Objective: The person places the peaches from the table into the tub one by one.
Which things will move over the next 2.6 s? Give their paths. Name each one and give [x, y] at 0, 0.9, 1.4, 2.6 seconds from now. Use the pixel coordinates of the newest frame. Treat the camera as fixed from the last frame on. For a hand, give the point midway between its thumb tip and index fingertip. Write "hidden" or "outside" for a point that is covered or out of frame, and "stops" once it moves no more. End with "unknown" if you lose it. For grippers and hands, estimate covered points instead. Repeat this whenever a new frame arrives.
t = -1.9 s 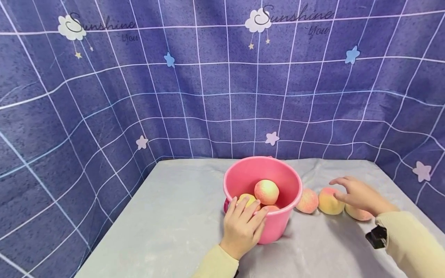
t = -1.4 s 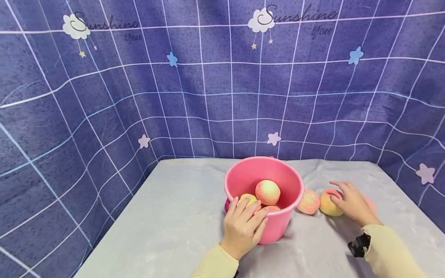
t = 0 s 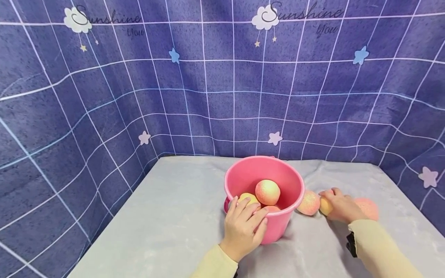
yellow peach with pink blush: [330, 205] [329, 206] [328, 206] [327, 193]
right hand: [318, 205] [318, 206] [318, 208] [316, 195]

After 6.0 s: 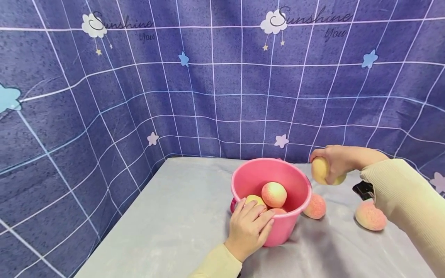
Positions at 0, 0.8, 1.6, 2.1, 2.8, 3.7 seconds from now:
yellow peach with pink blush: [325, 171] [307, 167] [286, 169] [279, 173] [275, 179] [268, 182]
right hand: [314, 174] [300, 171] [278, 172] [272, 176] [270, 183] [261, 187]

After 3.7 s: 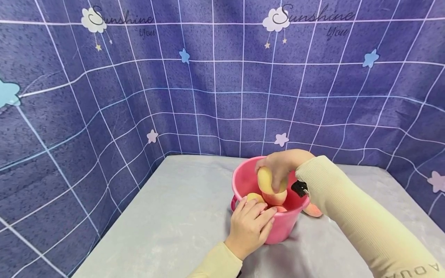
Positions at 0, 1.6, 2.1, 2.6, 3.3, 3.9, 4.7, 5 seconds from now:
yellow peach with pink blush: [270, 180] [263, 204] stops
right hand: [263, 185] [271, 176] [287, 177] unknown

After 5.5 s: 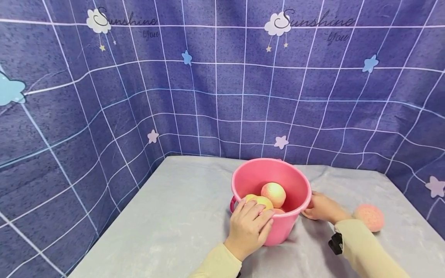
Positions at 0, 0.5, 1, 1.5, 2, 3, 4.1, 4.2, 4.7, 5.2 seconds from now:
pink and cream peach: [312, 207] [312, 207] [311, 206] [311, 207] [311, 207] [312, 206] [317, 197] [317, 196] [318, 188] [319, 181]

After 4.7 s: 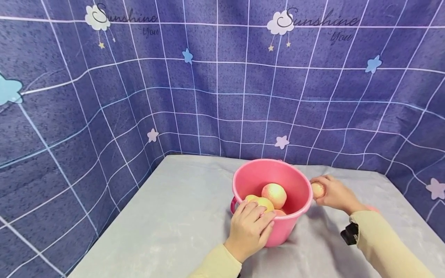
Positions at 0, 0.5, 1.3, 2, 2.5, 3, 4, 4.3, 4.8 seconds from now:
pink and cream peach: [320, 190] [321, 183] [324, 171] [320, 164] [316, 168] [311, 165] [287, 171] [283, 176] [282, 178]
right hand: [308, 193] [311, 185] [313, 173] [310, 167] [306, 171] [302, 170] [279, 177] [277, 180] [274, 180]

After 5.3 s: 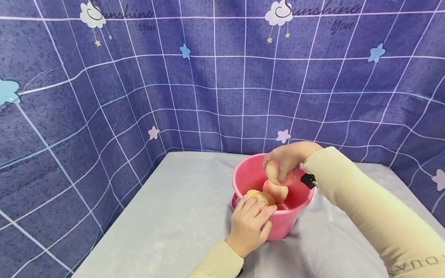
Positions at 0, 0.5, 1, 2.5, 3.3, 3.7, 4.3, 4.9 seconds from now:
pink and cream peach: [279, 172] [272, 171] [269, 177] [258, 181] stops
right hand: [270, 176] [264, 175] [260, 166] [308, 181] [312, 178] [310, 190] [303, 199] [329, 198]

